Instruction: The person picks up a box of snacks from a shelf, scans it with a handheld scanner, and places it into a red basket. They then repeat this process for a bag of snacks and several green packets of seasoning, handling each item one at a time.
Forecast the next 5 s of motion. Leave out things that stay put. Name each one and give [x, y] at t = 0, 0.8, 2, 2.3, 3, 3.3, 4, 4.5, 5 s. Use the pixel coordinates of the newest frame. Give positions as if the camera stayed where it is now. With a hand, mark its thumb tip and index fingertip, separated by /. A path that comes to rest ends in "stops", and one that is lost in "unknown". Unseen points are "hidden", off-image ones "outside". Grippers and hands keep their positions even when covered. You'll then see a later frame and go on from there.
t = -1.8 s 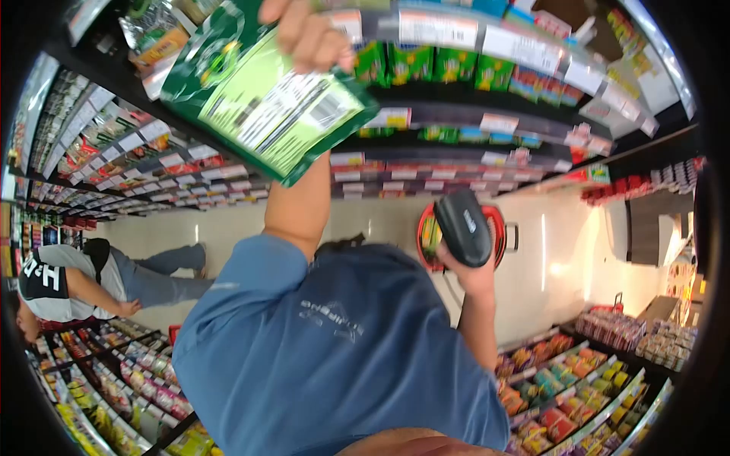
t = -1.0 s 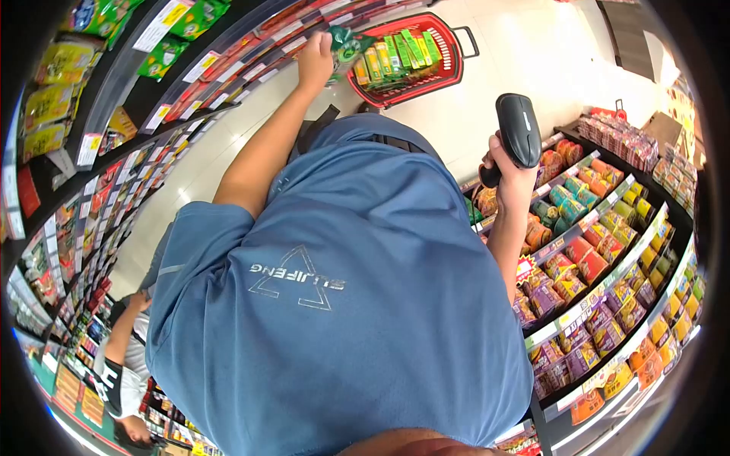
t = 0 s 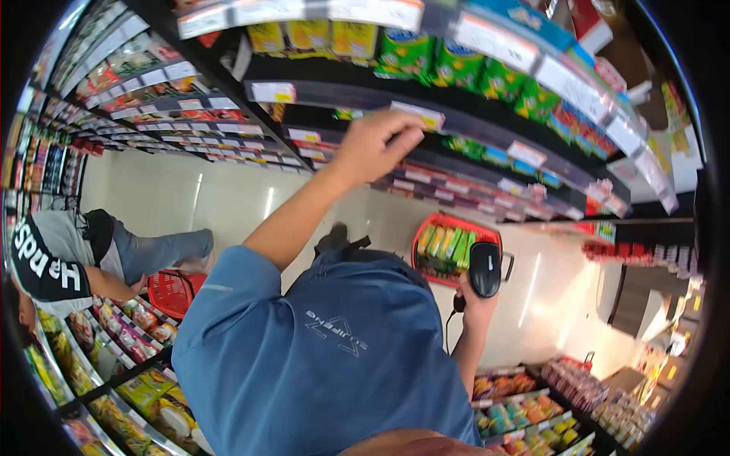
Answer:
black handheld barcode scanner: [485, 268] [415, 223] [509, 338] [507, 338] [500, 275] [456, 224] [397, 194] [401, 206] [421, 258]
green seasoning packet: hidden outside [435, 242] [466, 252] stops
green seasoning packet: hidden outside outside outside outside outside outside outside [337, 108]
left hand: [416, 136]/[417, 126] outside [451, 225]/[446, 227] [480, 249]/[472, 246] [440, 185]/[441, 176] outside outside outside [389, 29]/[400, 49]
right hand: [462, 277]/[469, 276] [391, 231]/[397, 234] [487, 342]/[495, 335] [487, 343]/[495, 338] [479, 282]/[484, 283] [434, 240]/[440, 234] [372, 209]/[381, 208] [370, 220]/[381, 217] [386, 269]/[417, 245]

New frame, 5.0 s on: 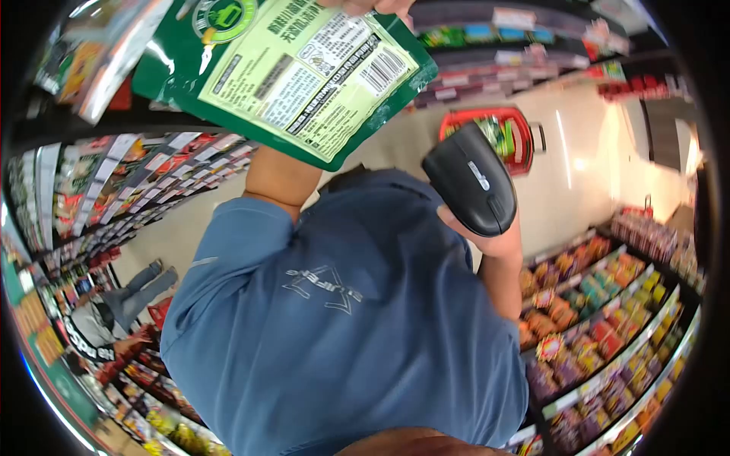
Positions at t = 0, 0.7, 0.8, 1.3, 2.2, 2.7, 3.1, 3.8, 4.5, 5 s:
black handheld barcode scanner: [471, 180] [561, 212] [566, 223] [572, 217] [437, 144] [401, 143] [403, 148] [518, 176] [580, 206] [554, 166]
green seasoning packet: [291, 71] [454, 124] [455, 141] [483, 134] stops
green seasoning packet: hidden hidden hidden hidden hidden hidden [80, 133] [412, 99] [493, 156] [493, 156]
left hand: outside [472, 110]/[470, 116] [474, 129]/[467, 135] [508, 164]/[500, 164] unknown
right hand: [440, 209]/[459, 167] [549, 226]/[550, 219] [554, 234]/[554, 229] [559, 229]/[562, 227] [426, 168]/[429, 160] [383, 169]/[395, 167] [378, 176]/[389, 159] [498, 198]/[504, 178] [566, 216]/[565, 215] [539, 183]/[542, 179]

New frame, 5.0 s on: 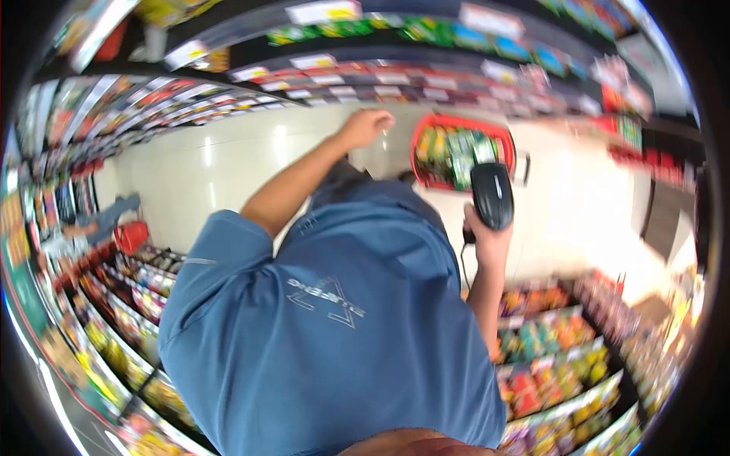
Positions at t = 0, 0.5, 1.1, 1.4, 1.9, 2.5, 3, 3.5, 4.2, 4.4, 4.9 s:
black handheld barcode scanner: [492, 195] [371, 117] [290, 108] [300, 115] [297, 119] [296, 132] [287, 204] [433, 226] [479, 263] [480, 242] [442, 167]
green seasoning packet: hidden hidden hidden hidden hidden hidden [172, 83] [386, 132] [464, 150] [464, 150] hidden
right hand: [466, 207]/[473, 204] [348, 148]/[359, 135] [271, 137]/[282, 126] [277, 141]/[291, 135] [274, 144]/[287, 136] [268, 152]/[287, 137] [281, 239]/[297, 181] [417, 249]/[435, 224] [464, 270]/[472, 269] [464, 255]/[476, 244] [422, 185]/[434, 175]

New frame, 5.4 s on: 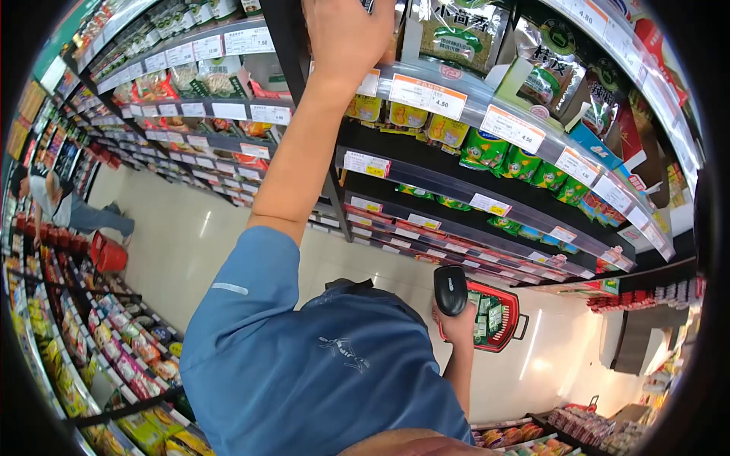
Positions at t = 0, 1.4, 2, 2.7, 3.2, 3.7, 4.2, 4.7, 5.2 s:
black handheld barcode scanner: [451, 291] [445, 303] [456, 323] [504, 388] [513, 349] [477, 302] [430, 290] [430, 289] [424, 299]
green seasoning packet: [382, 17] [376, 157] [445, 252] [493, 314] [518, 315] hidden hidden hidden hidden
green seasoning packet: hidden hidden hidden hidden hidden [392, 13] outside [308, 26] [359, 180]
left hand: outside [386, 74]/[394, 93] [479, 230]/[475, 240] [481, 323]/[477, 317] [472, 279]/[470, 271] [386, 0]/outside outside [243, 29]/[236, 10] [401, 134]/[401, 145]
right hand: [436, 303]/[443, 300] [414, 315]/[437, 292] [434, 337]/[448, 327] [492, 392]/[494, 392] [501, 357]/[504, 353] [458, 313]/[464, 311] [412, 296]/[419, 300] [411, 296]/[419, 300] [394, 314]/[421, 284]

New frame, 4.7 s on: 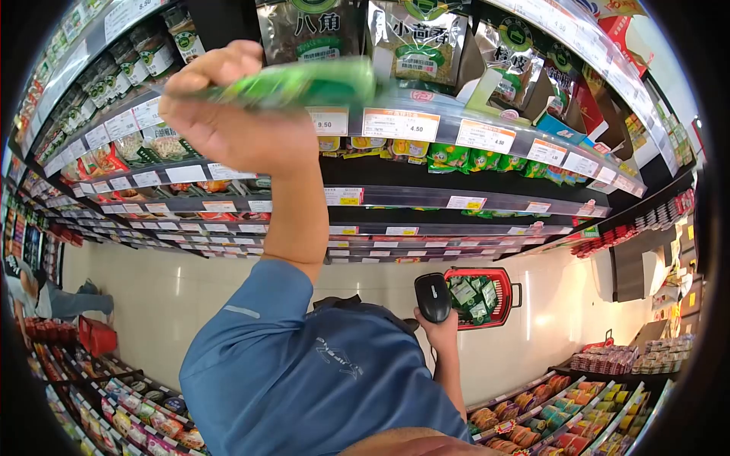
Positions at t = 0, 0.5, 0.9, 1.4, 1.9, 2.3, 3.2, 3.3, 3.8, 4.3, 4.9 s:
black handheld barcode scanner: [432, 298] [438, 315] [435, 329] [495, 350] [535, 348] [529, 322] [438, 305] [438, 307] [445, 310] [438, 341] [488, 348]
green seasoning packet: [285, 85] [355, 230] [393, 252] [441, 291] [492, 294] hidden hidden hidden hidden hidden hidden
green seasoning packet: [314, 28] hidden hidden hidden hidden hidden [327, 20] [331, 17] [286, 163] [410, 257] [448, 294]
left hand: [202, 100]/[187, 75] [390, 177]/[393, 188] [429, 217]/[431, 225] [443, 276]/[437, 276] [473, 309]/[469, 307] [479, 280]/[477, 275] [323, 7]/outside [328, 12]/[303, 2] [255, 97]/[270, 95] [448, 218]/[448, 227] [450, 283]/[445, 283]
right hand: [417, 310]/[425, 310] [414, 337]/[430, 302] [421, 351]/[431, 328] [481, 361]/[486, 353] [525, 355]/[526, 357] [518, 334]/[519, 330] [421, 317]/[426, 318] [421, 318]/[425, 320] [423, 323]/[430, 319] [420, 362]/[432, 338] [475, 355]/[478, 351]

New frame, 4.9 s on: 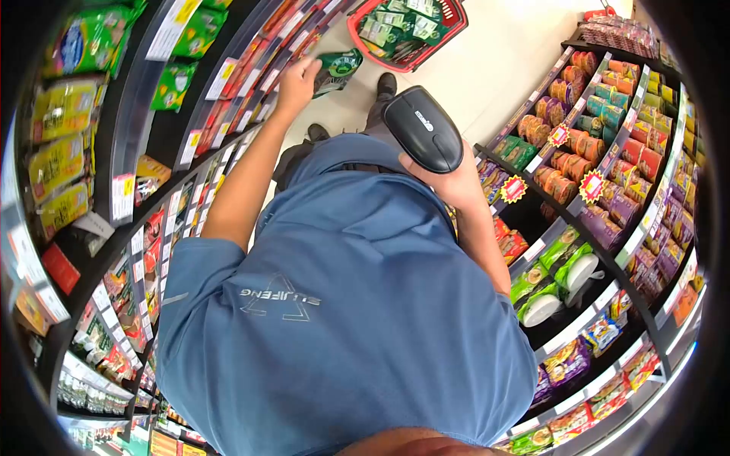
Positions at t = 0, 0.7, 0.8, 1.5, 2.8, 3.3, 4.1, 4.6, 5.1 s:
black handheld barcode scanner: [423, 129] [525, 69] [514, 60] [395, 23] [263, 161] [270, 150] [228, 273] [330, 181] [514, 70]
green seasoning packet: [334, 71] [398, 13] [398, 13] hidden hidden hidden hidden hidden hidden
green seasoning packet: hidden hidden hidden hidden hidden hidden [92, 288] [177, 143] [399, 15]
left hand: [319, 62]/[318, 65] [424, 40]/[421, 37] [412, 53]/[408, 51] [263, 77]/[260, 74] unknown
right hand: [404, 160]/[409, 142] [517, 85]/[515, 82] [508, 81]/[507, 75] [393, 59]/[397, 51] [270, 192]/[277, 183] [278, 182]/[284, 174] [235, 295]/[214, 259] [318, 226]/[318, 188] [499, 91]/[497, 79]

